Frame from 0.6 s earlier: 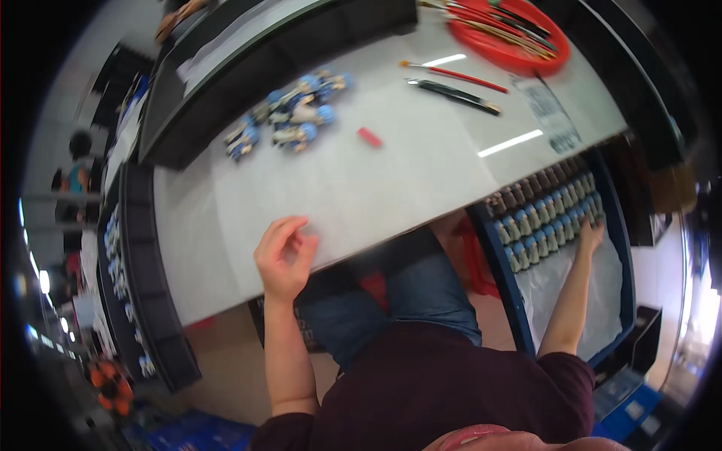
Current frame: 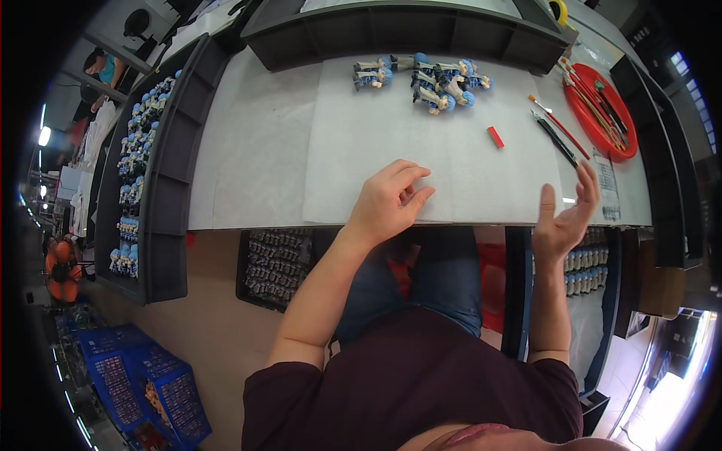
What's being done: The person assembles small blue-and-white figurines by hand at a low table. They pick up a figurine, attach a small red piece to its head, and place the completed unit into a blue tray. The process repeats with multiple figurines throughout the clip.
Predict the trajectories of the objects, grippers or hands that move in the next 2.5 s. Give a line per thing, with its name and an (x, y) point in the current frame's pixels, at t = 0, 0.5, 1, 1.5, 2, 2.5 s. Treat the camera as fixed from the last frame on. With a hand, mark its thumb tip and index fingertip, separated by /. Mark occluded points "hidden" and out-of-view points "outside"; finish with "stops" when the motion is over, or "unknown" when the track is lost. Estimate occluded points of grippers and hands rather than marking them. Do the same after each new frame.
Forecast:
pair of blue-and-white figurines: (372, 74) (372, 74) (372, 74) (372, 74) (375, 77) (389, 87)
left hand: (428, 191)/(428, 176) (427, 190)/(429, 179) (425, 190)/(427, 178) (422, 187)/(427, 174) (372, 90)/(385, 57) (394, 98)/(389, 82)

